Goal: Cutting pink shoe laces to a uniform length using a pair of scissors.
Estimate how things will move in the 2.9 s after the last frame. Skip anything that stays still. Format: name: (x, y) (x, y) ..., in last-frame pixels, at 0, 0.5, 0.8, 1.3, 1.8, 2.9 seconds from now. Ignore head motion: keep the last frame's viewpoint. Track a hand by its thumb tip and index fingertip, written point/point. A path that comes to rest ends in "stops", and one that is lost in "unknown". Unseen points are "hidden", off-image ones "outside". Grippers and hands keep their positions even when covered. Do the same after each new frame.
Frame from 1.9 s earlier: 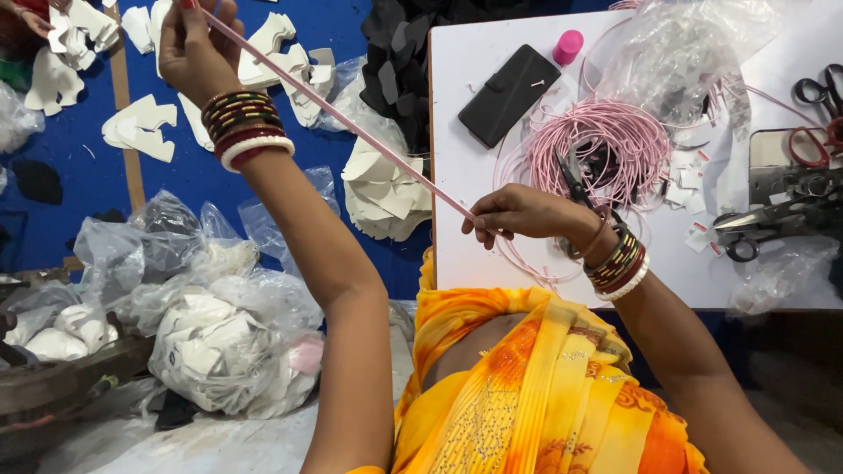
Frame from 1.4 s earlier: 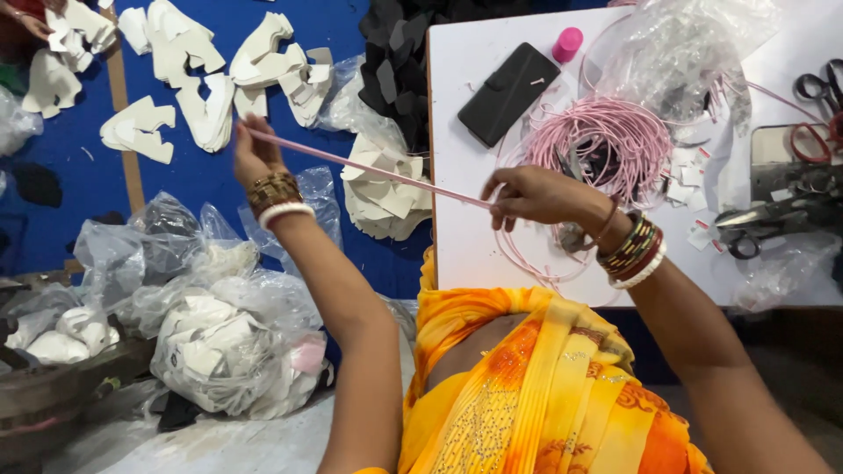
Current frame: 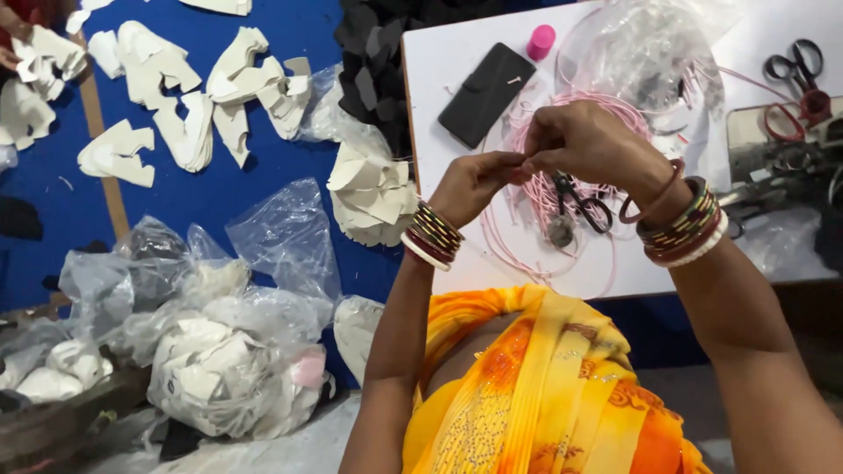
large black-handled scissors: (574, 200) (574, 200) (574, 200) (582, 192) (595, 206) (578, 206)
small bunch of pink laces: (522, 167) (520, 157) (502, 159) (500, 156) (502, 153) (513, 162)
left hand: (511, 171)/(524, 157) (509, 167)/(512, 159) (497, 161)/(500, 158) (497, 159)/(500, 157) (500, 157)/(502, 151) (508, 166)/(509, 159)
right hand: (531, 160)/(535, 151) (555, 160)/(560, 140) (581, 242)/(587, 217) (567, 236)/(580, 203) (555, 266)/(544, 241) (539, 251)/(550, 239)

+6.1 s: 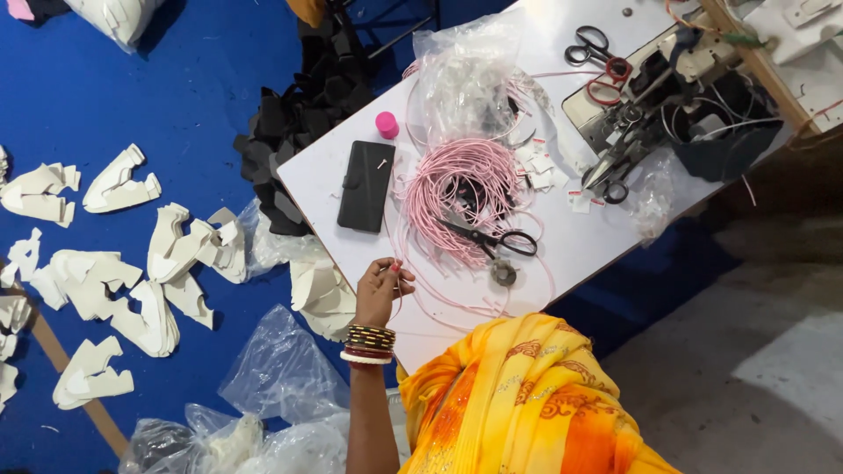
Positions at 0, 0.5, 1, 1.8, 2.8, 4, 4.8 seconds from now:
small bunch of pink laces: hidden hidden hidden hidden (407, 250) (373, 272) (364, 226)
single pink lace: (398, 279) (394, 288) (398, 287) (384, 271) (370, 271) hidden hidden
left hand: (393, 267)/(399, 264) (389, 275)/(393, 273) (395, 273)/(399, 271) (381, 262)/(386, 261) (368, 266)/(373, 263) (293, 219)/(296, 212) (361, 233)/(366, 225)

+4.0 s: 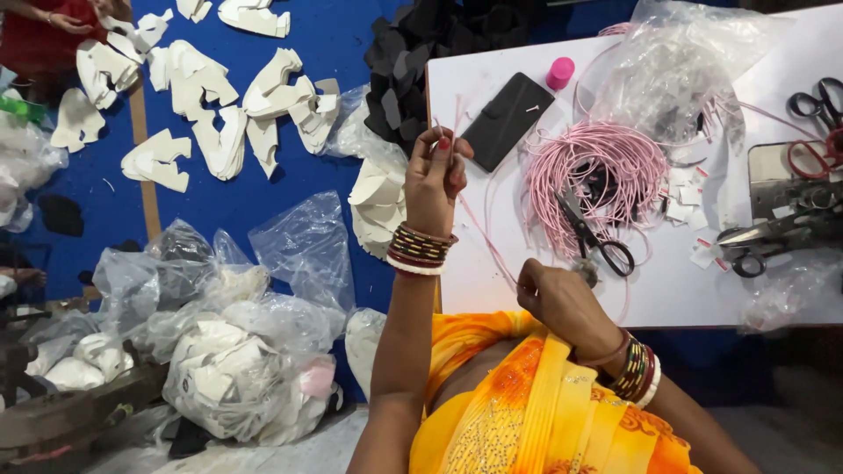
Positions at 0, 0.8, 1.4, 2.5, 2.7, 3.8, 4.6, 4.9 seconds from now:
small bunch of pink laces: (481, 230) (510, 184) (518, 189) (515, 195) (515, 192) (537, 190) (518, 185) (517, 179)
left hand: (444, 141)/(450, 136) (503, 189)/(510, 184) (509, 194)/(514, 184) (510, 189)/(518, 180) (506, 186)/(514, 177) (528, 196)/(534, 184) (521, 193)/(521, 181) (518, 189)/(518, 178)
right hand: (520, 290)/(527, 282) (523, 183)/(525, 180) (531, 192)/(531, 181) (524, 196)/(536, 185) (522, 198)/(531, 185) (551, 191)/(553, 178) (581, 262)/(597, 246) (588, 269)/(607, 247)

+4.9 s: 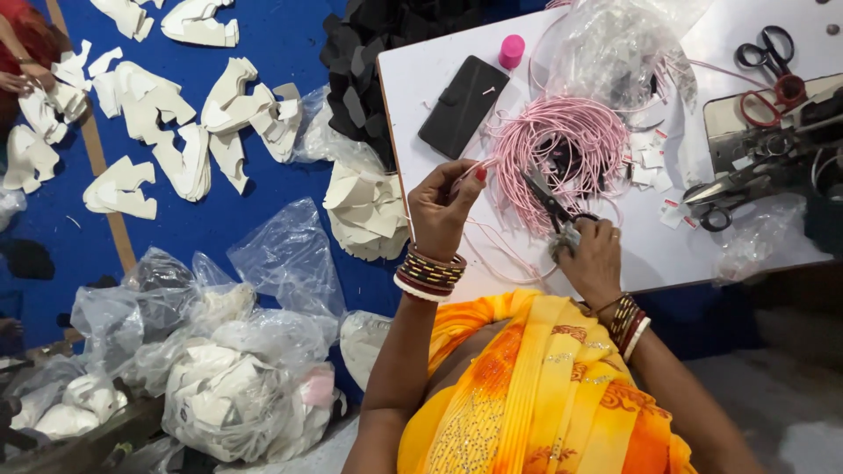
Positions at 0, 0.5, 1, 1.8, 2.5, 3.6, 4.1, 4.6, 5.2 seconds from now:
large black-handled scissors: (557, 212) (556, 224) (511, 243) (516, 238) (557, 207) hidden (554, 226) (554, 226) hidden
small bunch of pink laces: (477, 169) (459, 162) (460, 161) (457, 164) (462, 165) (479, 154) (442, 81) (420, 84) (352, 99)
left hand: (478, 179)/(477, 168) (456, 171)/(455, 160) (457, 171)/(456, 160) (455, 172)/(454, 161) (456, 172)/(461, 158) (481, 166)/(481, 146) (432, 71)/(437, 46) (387, 24)/(395, 1) outside
right hand: (563, 248)/(579, 224) (569, 254)/(571, 224) (537, 289)/(531, 260) (522, 277)/(524, 261) (558, 243)/(569, 224) (486, 154)/(485, 142) (447, 102)/(429, 91) (434, 131)/(422, 124) (446, 188)/(438, 184)

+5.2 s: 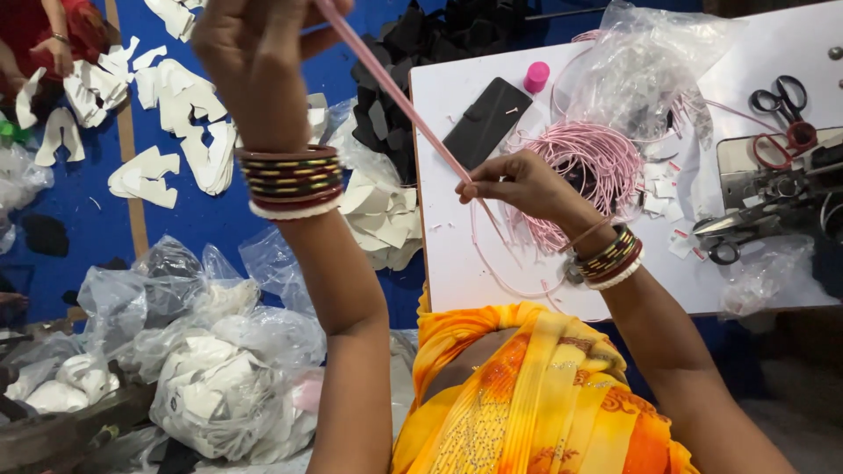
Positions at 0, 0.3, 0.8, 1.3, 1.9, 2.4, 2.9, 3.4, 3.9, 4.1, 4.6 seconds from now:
large black-handled scissors: hidden hidden hidden hidden hidden (570, 220) (575, 228) (548, 238) (521, 231) (524, 232) (582, 229)
small bunch of pink laces: (395, 95) (360, 103) (315, 140) (487, 217) (508, 215) (477, 176) (481, 168) (484, 170) (490, 179) stops
left hand: outside outside (169, 74)/(171, 62) (492, 227)/(492, 195) (497, 221)/(513, 213) (472, 183)/(472, 179) (474, 178)/(473, 170) (477, 178)/(479, 169) (486, 184)/(489, 176) (486, 185)/(488, 176) (479, 183)/(484, 175)
right hand: (469, 191)/(461, 187) (475, 206)/(468, 203) (480, 223)/(478, 226) (500, 223)/(500, 219) (513, 218)/(527, 209) (560, 265)/(573, 248) (584, 264)/(597, 232) (542, 288)/(540, 267) (514, 279)/(516, 260) (515, 277)/(523, 263) (571, 268)/(594, 241)

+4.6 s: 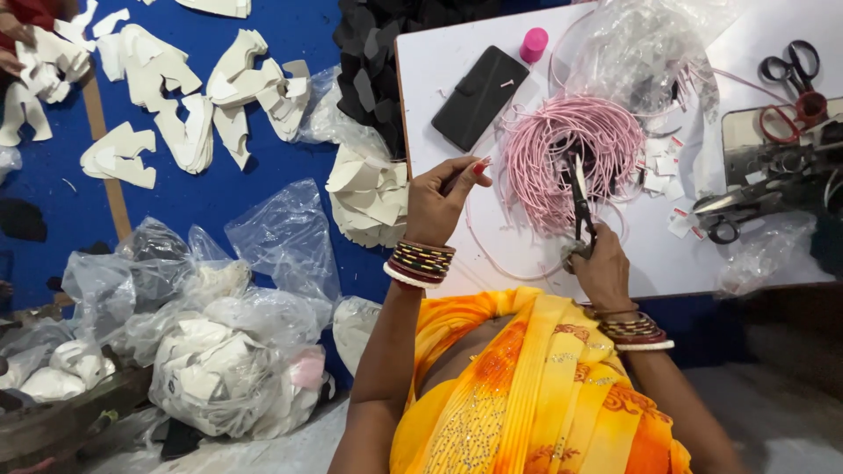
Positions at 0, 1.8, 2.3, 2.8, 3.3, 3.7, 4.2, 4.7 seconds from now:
large black-handled scissors: (581, 211) (587, 232) stops
small bunch of pink laces: (482, 163) outside outside hidden hidden hidden hidden hidden
single pink lace: hidden (419, 183) (432, 187) (426, 185) (416, 193) (425, 194) (442, 198) (437, 200)
left hand: (476, 168)/(481, 159) (413, 184)/(421, 181) (434, 185)/(442, 184) (426, 189)/(434, 187) (414, 196)/(423, 192) (422, 195)/(432, 194) (437, 199)/(447, 197) (432, 201)/(442, 199)
right hand: (570, 251)/(593, 223) outside outside (766, 231)/(826, 213) (494, 189)/(499, 188) (473, 201)/(482, 202) (510, 155)/(506, 152) (514, 137)/(514, 139)

